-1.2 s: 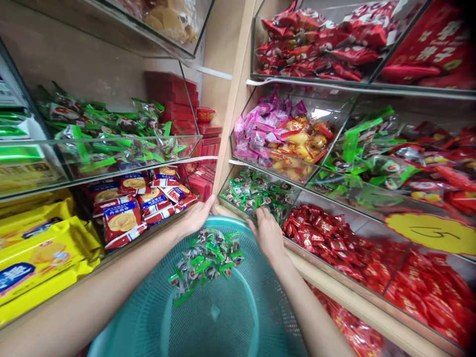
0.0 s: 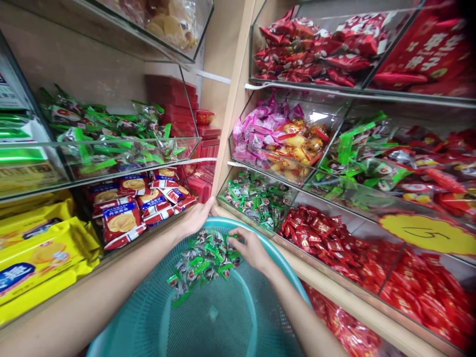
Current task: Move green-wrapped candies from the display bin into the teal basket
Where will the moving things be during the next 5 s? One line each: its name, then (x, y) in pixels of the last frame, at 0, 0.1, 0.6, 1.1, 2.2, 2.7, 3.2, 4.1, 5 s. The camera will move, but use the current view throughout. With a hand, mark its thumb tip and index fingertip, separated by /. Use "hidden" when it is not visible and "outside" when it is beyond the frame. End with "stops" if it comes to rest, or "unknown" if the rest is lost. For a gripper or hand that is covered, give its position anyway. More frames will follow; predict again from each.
green-wrapped candy: hidden hidden hidden hidden (252, 214) (247, 216) (236, 231) (230, 233) hidden
right hand: (230, 238)/(228, 235) (229, 238)/(228, 232) (230, 236)/(233, 239) (237, 247)/(234, 237) (250, 220)/(256, 223) (256, 222)/(244, 208) (237, 229)/(232, 230) (231, 230)/(228, 232) (256, 219)/(260, 215)

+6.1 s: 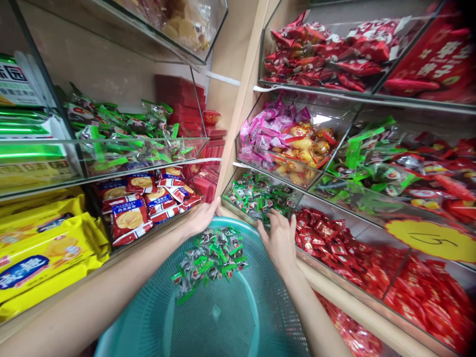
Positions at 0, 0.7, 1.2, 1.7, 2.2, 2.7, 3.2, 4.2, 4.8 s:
green-wrapped candy: (264, 218) (223, 241) (199, 258) (190, 259) hidden hidden hidden hidden hidden
right hand: (262, 221)/(265, 217) (228, 240)/(222, 233) (200, 258)/(199, 260) (192, 266)/(191, 267) (197, 258)/(194, 258) (177, 280)/(180, 257) (243, 216)/(248, 203) (247, 215)/(249, 209) (252, 219)/(252, 207)

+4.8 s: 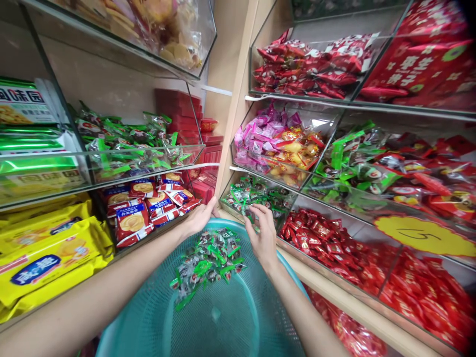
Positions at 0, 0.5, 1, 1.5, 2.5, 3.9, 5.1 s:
green-wrapped candy: (246, 213) (216, 233) (210, 234) hidden hidden hidden hidden
right hand: (248, 220)/(248, 209) (221, 238)/(213, 227) (214, 238)/(208, 227) (246, 219)/(249, 207) (226, 317)/(223, 300) (250, 259)/(244, 245) (240, 224)/(252, 222)

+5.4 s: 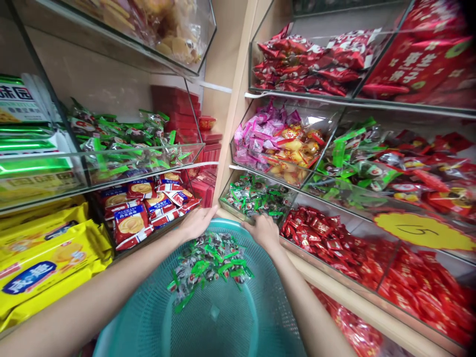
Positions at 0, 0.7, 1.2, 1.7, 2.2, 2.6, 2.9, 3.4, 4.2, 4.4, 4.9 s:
green-wrapped candy: hidden (250, 221) (250, 242) (244, 244) (238, 242) (237, 242) (238, 242) (238, 242) (238, 242) (238, 242) hidden
right hand: (244, 221)/(251, 221) (258, 216)/(254, 220) (254, 234)/(256, 243) (246, 236)/(249, 237) (244, 244)/(242, 239) (242, 242)/(238, 238) (247, 229)/(243, 228) (252, 218)/(257, 223) (250, 220)/(257, 224) (252, 219)/(252, 217) (221, 246)/(222, 235)

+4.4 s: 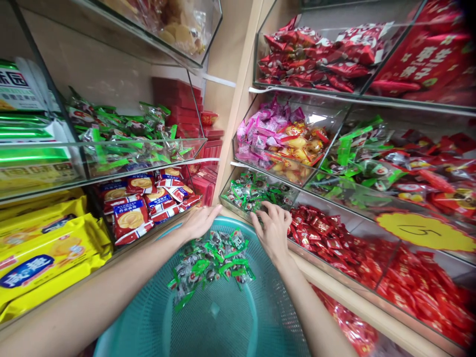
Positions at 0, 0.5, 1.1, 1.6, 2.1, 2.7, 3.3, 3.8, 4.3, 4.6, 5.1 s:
green-wrapped candy: hidden hidden hidden hidden hidden hidden (256, 201) (244, 212) (240, 231) (234, 231) (236, 232)
left hand: (221, 206)/(218, 220) (222, 206)/(221, 217) (222, 206)/(221, 218) (221, 206)/(221, 217) (222, 208)/(221, 217) (220, 208)/(218, 217) (221, 221)/(227, 220) (220, 228)/(228, 227) (221, 228)/(227, 227) (216, 219)/(225, 213) (211, 218)/(222, 214)
right hand: (252, 216)/(253, 215) (221, 243)/(222, 232) (220, 242)/(219, 231) (237, 225)/(238, 212) (243, 210)/(249, 211) (245, 206)/(250, 209) (259, 205)/(257, 200) (250, 212)/(245, 210) (243, 225)/(240, 227) (239, 229)/(234, 228) (250, 213)/(249, 211)

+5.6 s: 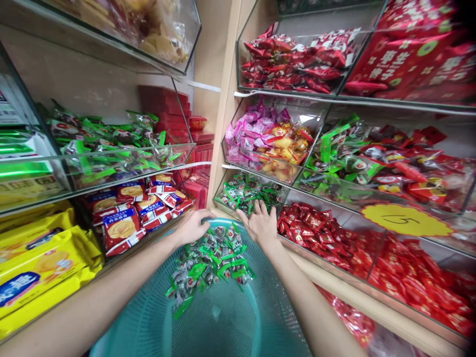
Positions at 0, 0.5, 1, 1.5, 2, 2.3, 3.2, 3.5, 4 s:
green-wrapped candy: hidden hidden (236, 203) (228, 216) (219, 218) (209, 227) (207, 237) hidden hidden
left hand: (207, 223)/(216, 219) (211, 222)/(216, 220) (210, 210)/(216, 219) (207, 227)/(216, 234) (200, 227)/(207, 230) (198, 225)/(206, 223) (202, 214)/(210, 213) stops
right hand: (239, 211)/(251, 215) (239, 213)/(251, 217) (237, 213)/(237, 209) (232, 224)/(226, 216) (223, 228)/(215, 219) (213, 233)/(211, 219) (201, 239)/(202, 231) (201, 238)/(200, 231) (189, 245)/(198, 242)

